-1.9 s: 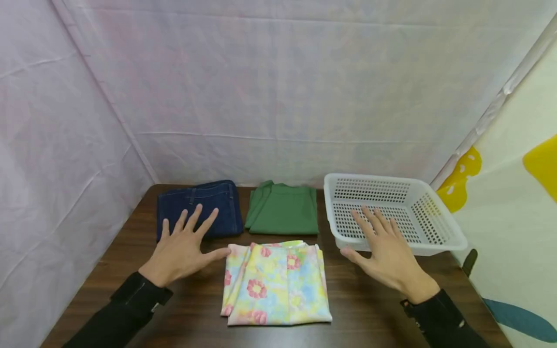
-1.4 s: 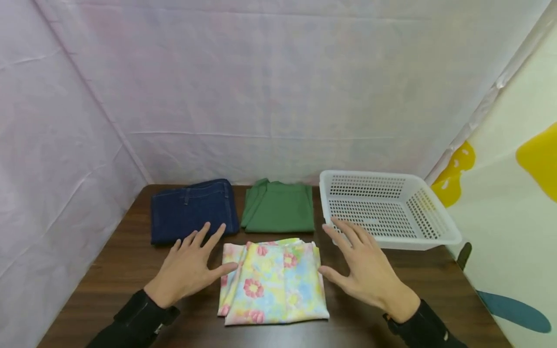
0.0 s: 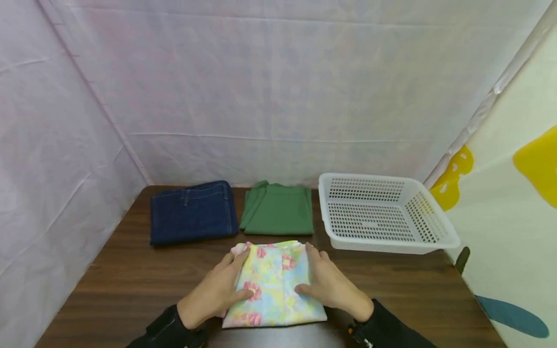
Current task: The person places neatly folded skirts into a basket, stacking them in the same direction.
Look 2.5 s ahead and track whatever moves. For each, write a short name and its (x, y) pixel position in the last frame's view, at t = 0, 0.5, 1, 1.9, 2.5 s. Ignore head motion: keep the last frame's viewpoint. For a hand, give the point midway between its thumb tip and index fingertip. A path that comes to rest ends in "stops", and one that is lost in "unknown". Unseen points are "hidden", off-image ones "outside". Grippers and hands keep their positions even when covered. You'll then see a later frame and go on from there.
folded pastel floral skirt: (274, 284) (274, 284) (273, 276) (291, 227) (327, 205)
left hand: (250, 269) (251, 265) (254, 262) (267, 220) (303, 201)
right hand: (299, 264) (296, 259) (294, 248) (313, 214) (352, 192)

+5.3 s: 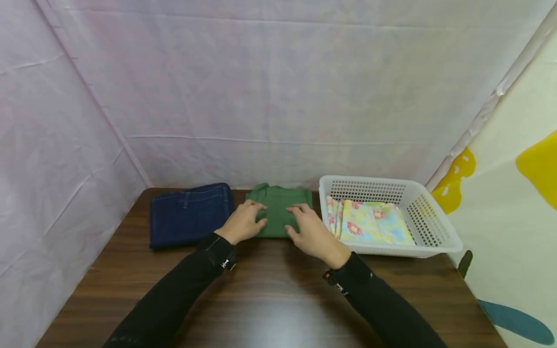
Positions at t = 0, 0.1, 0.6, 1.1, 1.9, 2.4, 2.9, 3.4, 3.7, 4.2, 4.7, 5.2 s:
folded green skirt: (278, 212) (277, 212) (278, 218) (278, 240) (280, 268) (282, 269) (279, 268) (277, 269) (276, 265) (277, 248) (287, 230) (313, 207)
left hand: (265, 214) (263, 217) (260, 229) (259, 252) (259, 281) (252, 263) (261, 266) (261, 265) (260, 261) (260, 244) (268, 226) (295, 207)
right hand: (283, 218) (281, 223) (280, 237) (284, 254) (292, 284) (306, 265) (293, 266) (289, 261) (289, 256) (293, 238) (305, 219) (330, 200)

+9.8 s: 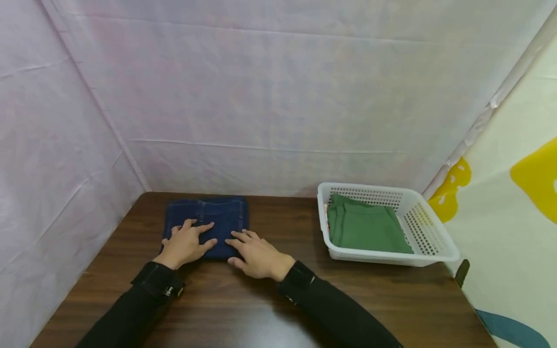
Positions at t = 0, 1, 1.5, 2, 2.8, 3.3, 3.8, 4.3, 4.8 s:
folded dark blue denim skirt: (206, 228) (242, 245) (255, 256) (268, 266) (274, 273) (275, 273) stops
left hand: (213, 230) (244, 251) (257, 263) (269, 277) (268, 282) (251, 262) (254, 263) (260, 266) (262, 265)
right hand: (226, 249) (260, 265) (277, 275) (294, 283) (303, 281) (312, 267) (307, 263) (304, 263) (303, 263)

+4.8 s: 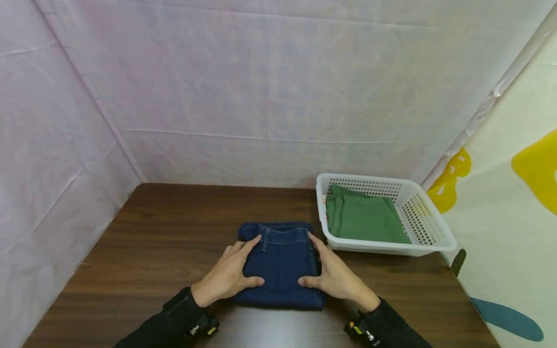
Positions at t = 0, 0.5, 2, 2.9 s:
folded dark blue denim skirt: (278, 265) (278, 267) (272, 253) (305, 212)
left hand: (261, 257) (263, 260) (256, 250) (287, 210)
right hand: (301, 254) (300, 255) (292, 248) (326, 205)

